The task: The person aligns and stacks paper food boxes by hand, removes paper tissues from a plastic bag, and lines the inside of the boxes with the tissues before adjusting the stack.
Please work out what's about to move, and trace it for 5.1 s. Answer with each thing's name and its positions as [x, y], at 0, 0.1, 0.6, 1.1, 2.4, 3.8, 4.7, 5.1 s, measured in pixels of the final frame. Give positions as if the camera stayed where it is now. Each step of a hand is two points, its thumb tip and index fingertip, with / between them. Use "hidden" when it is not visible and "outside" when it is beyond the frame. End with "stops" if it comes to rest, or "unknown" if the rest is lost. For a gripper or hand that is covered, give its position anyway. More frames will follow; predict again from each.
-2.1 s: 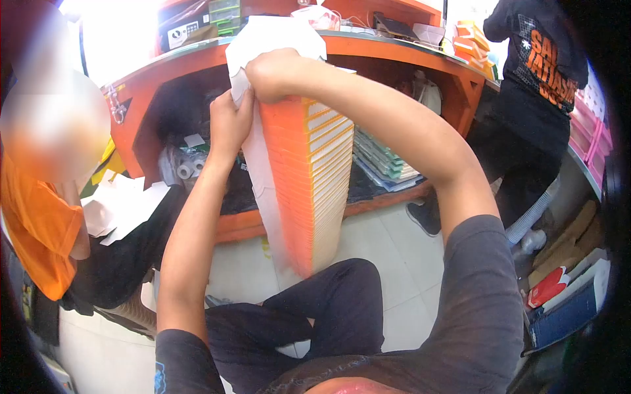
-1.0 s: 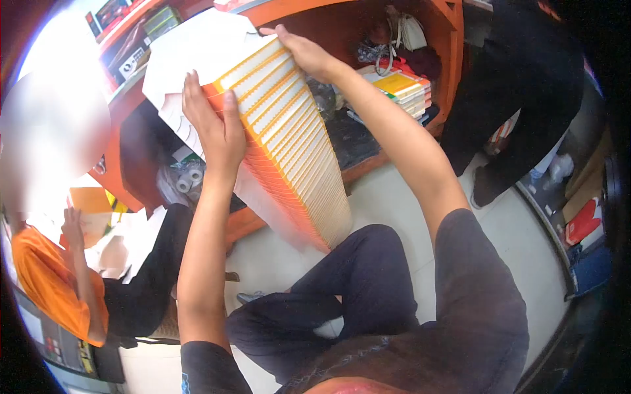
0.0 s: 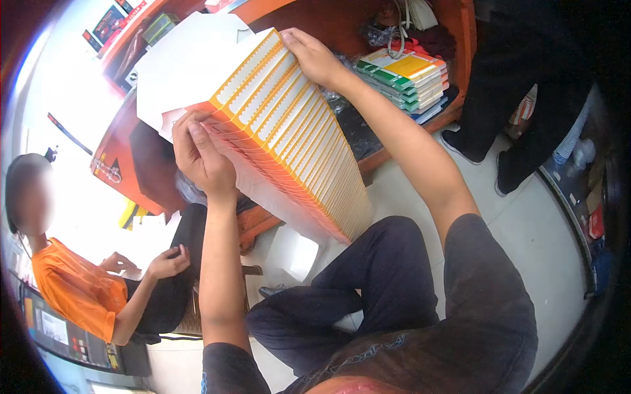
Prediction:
tall stack of nested paper food boxes: [276, 143] [275, 141] [294, 139] [207, 230] stops
single orange and white paper food box: [293, 253] [293, 253] [293, 253] [293, 253] [321, 310] [191, 54] [192, 55] [182, 64]
left hand: [196, 125]/[200, 111] [193, 119]/[193, 105] [223, 77]/[223, 93] [236, 225]/[237, 225] [310, 340]/[274, 347] [208, 116]/[173, 116] [201, 122]/[171, 123] [195, 126]/[169, 129]
right hand: [285, 36]/[275, 40] [287, 34]/[274, 40] [291, 43]/[280, 50] [384, 147]/[381, 134] [302, 331]/[286, 315] [180, 94]/[171, 72] [175, 101]/[173, 72] [182, 119]/[161, 85]

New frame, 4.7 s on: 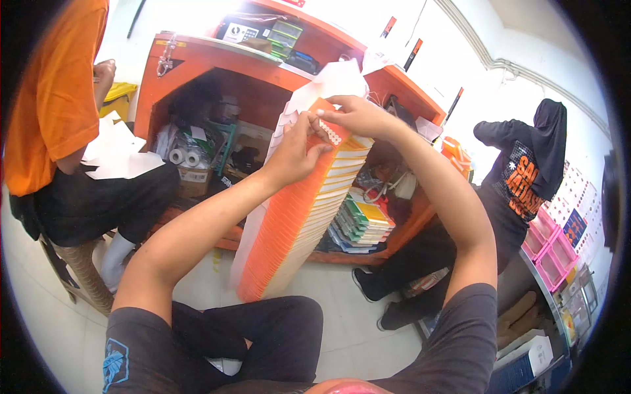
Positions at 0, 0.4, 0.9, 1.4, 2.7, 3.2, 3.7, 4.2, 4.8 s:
tall stack of nested paper food boxes: [296, 202] [296, 202] [296, 202] [296, 202] [296, 202] [309, 188] [312, 183] [352, 193] [359, 200]
left hand: [328, 147]/[321, 128] [327, 147]/[321, 131] [327, 146]/[316, 133] [327, 142]/[320, 128] [310, 115]/[306, 116] [302, 112]/[289, 98] [336, 149]/[329, 114] [339, 155]/[329, 116] [342, 140]/[331, 111]
right hand: [324, 119]/[328, 101] [335, 138]/[333, 105] [337, 138]/[334, 106] [341, 141]/[337, 114] [318, 126]/[328, 122] [330, 84]/[328, 87] [357, 121]/[353, 130] [374, 133]/[350, 137] [364, 158]/[347, 151]

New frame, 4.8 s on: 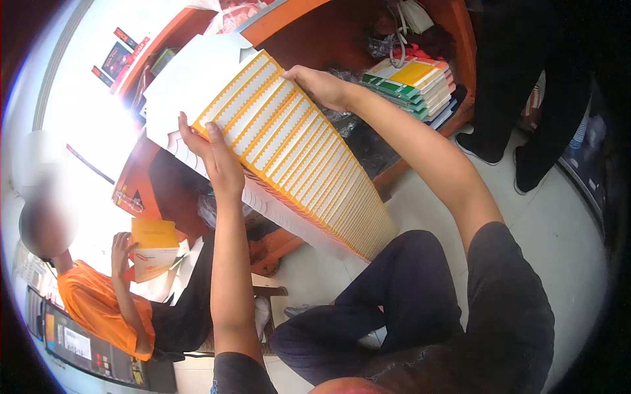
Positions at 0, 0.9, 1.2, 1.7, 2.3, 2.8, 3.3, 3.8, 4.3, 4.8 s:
tall stack of nested paper food boxes: [281, 158] [288, 160] [289, 157] [293, 166] [297, 167] [304, 187] [293, 181] [287, 155] [288, 153] [285, 160]
left hand: [208, 125]/[182, 116] [215, 135]/[186, 132] [243, 148]/[214, 142] [257, 162]/[218, 157] [310, 197]/[267, 190] [329, 216]/[295, 215] [337, 221]/[299, 223] [299, 212]/[249, 200] [306, 203]/[265, 191] [267, 178]/[191, 145]
right hand: [285, 73]/[270, 86] [299, 73]/[283, 80] [304, 97]/[291, 90] [332, 103]/[318, 104] [357, 147]/[343, 156] [358, 157]/[343, 165] [364, 165]/[351, 172] [349, 125]/[330, 131] [343, 130]/[325, 142] [345, 137]/[331, 147]

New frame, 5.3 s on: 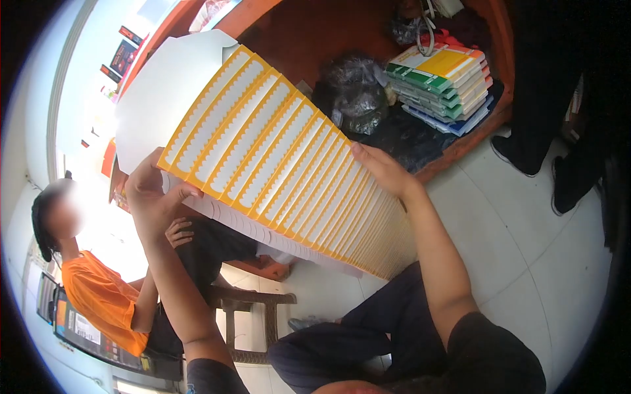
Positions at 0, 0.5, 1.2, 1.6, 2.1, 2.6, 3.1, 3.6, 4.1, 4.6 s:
tall stack of nested paper food boxes: [281, 172] [282, 173] [282, 179] [292, 174] [289, 178] [290, 181] [289, 181] [290, 173] [296, 198] [296, 198]
left hand: [202, 188]/[183, 153] [186, 184]/[178, 157] [274, 57]/[246, 42] [268, 60]/[253, 58] [272, 85]/[261, 51] [272, 92]/[262, 80] [277, 89]/[267, 76] [148, 103]/[143, 69] [333, 288]/[330, 295] [360, 300]/[356, 299]
right hand: [355, 145]/[336, 151] [354, 146]/[333, 149] [356, 148]/[337, 152] [355, 149]/[338, 153] [354, 149]/[335, 156] [351, 152]/[335, 158] [351, 150]/[336, 156] [357, 146]/[344, 137] outside/[354, 360] [261, 352]/[251, 353]

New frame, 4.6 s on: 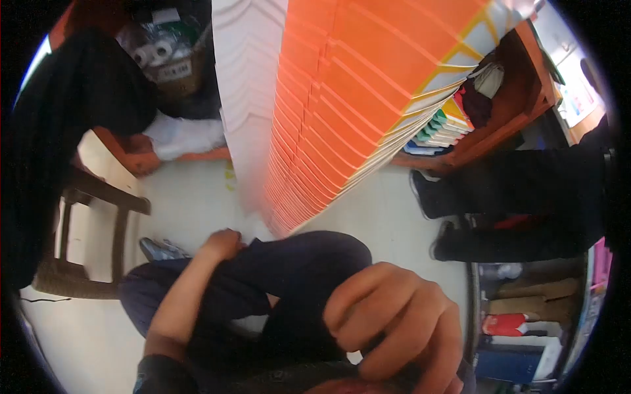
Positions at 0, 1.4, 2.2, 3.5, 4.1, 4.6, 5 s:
tall stack of nested paper food boxes: [330, 103] [330, 103] [345, 84] [363, 82] stops
left hand: [245, 247]/[236, 243] [248, 247]/[239, 244] outside [181, 48]/[280, 28] [249, 253]/[248, 240] [271, 256]/[265, 252] [271, 256]/[265, 250]
right hand: [462, 385]/outside [521, 223]/[511, 210] [422, 200]/[467, 136] [460, 249]/[491, 189] [478, 174]/[479, 148] [484, 181]/[485, 153] [488, 180]/[488, 152]

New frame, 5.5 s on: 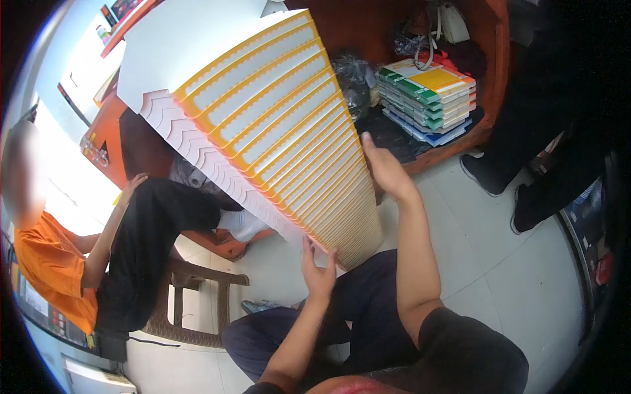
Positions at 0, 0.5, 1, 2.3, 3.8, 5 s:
tall stack of nested paper food boxes: [281, 138] [287, 138] [310, 130] [311, 129] [299, 200] [289, 186]
left hand: [332, 250]/[308, 235] [309, 243]/[306, 231] [178, 143]/[161, 121] [262, 59]/[254, 45] [233, 182]/[219, 158] [225, 186]/[209, 158]
right hand: [365, 137]/[351, 152] [353, 170]/[355, 178] [360, 174]/[361, 180] [366, 176]/[367, 185] [333, 166]/[339, 128] [327, 146]/[325, 103]

